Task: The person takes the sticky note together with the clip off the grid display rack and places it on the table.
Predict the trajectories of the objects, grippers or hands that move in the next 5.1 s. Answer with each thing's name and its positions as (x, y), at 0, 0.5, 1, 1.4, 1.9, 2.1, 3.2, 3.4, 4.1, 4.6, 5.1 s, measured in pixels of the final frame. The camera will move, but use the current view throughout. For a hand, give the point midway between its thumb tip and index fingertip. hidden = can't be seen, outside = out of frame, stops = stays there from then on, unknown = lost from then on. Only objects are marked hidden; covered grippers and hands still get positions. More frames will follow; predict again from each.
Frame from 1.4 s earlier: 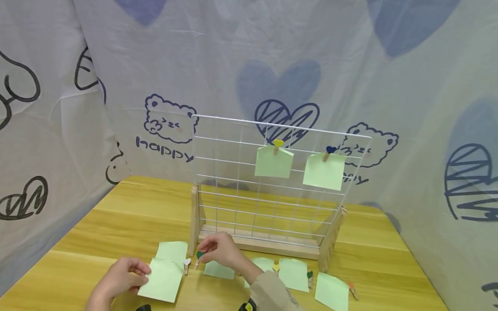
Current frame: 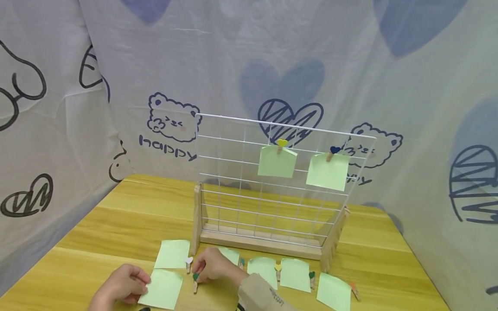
left hand: (151, 280) (149, 276) (159, 259) (177, 242) (201, 234) (213, 232) (249, 215) (254, 212) (263, 197) (263, 187) (258, 176)
right hand: (198, 272) (199, 270) (204, 262) (212, 257) (223, 245) (228, 243) (250, 219) (253, 214) (262, 198) (267, 188) (270, 166)

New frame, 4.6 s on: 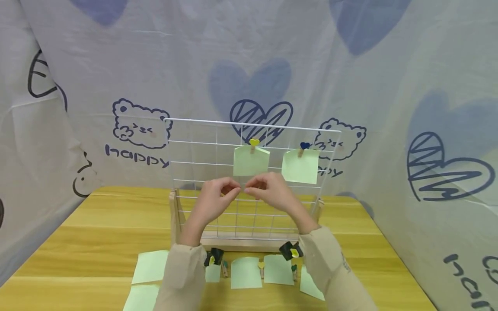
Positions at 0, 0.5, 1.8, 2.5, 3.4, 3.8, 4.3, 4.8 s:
left hand: (240, 187) (234, 177) (235, 155) (236, 157) stops
right hand: (244, 188) (245, 166) (249, 141) (250, 140) (251, 143) (254, 142) (257, 137) (260, 137)

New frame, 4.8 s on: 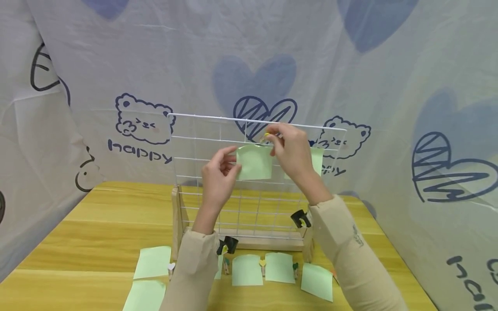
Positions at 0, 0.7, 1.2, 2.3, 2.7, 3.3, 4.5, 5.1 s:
light green sticky note: (254, 162) (249, 169) (248, 178) (241, 192) (239, 199) (234, 213) (229, 234) (227, 246)
yellow heart wooden clip: (265, 137) (267, 149) (265, 158) (272, 177) (274, 187) (272, 200) (263, 232) (260, 248)
left hand: (238, 157) (234, 164) (233, 174) (226, 189) (223, 196) (219, 209) (217, 227) (217, 238)
right hand: (264, 135) (265, 147) (264, 155) (269, 173) (271, 184) (270, 197) (262, 226) (258, 240)

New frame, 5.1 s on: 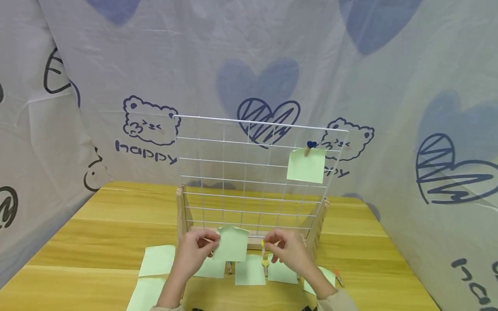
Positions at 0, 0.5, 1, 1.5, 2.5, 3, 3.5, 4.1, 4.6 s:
light green sticky note: (230, 244) (229, 253) (230, 264) (228, 274) (218, 294) (217, 295) (217, 295) (222, 292) (222, 292)
yellow heart wooden clip: (263, 247) (261, 260) (257, 272) (255, 282) (244, 296) stops
left hand: (220, 237) (218, 244) (218, 255) (216, 264) (205, 284) (202, 290) (200, 291) (205, 282) (210, 278)
right hand: (261, 239) (258, 253) (254, 263) (252, 272) (242, 287) (242, 288) (242, 289) (241, 289) (244, 283)

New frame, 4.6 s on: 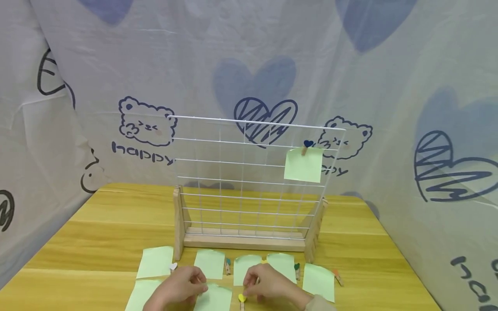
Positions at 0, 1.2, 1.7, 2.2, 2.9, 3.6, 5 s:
left hand: (208, 279) (228, 267) (237, 262) (247, 253) (257, 228) (269, 210) (280, 178)
right hand: (243, 284) (260, 249) (268, 238) (278, 224) (291, 205) (301, 183) (307, 146)

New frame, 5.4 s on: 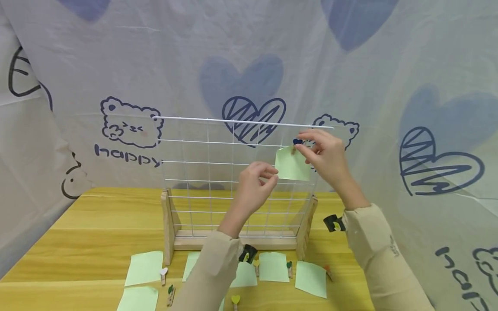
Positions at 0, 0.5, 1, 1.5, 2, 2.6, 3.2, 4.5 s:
light green sticky note: (293, 164) (293, 164) (294, 164) (294, 165) (294, 165) (294, 164) (293, 165) (289, 175)
navy heart wooden clip: (296, 144) (296, 144) (297, 144) (297, 144) (296, 145) (297, 146) (303, 144) (308, 157)
right hand: (293, 143) (289, 142) (287, 143) (288, 143) (289, 144) (292, 145) (300, 143) (303, 155)

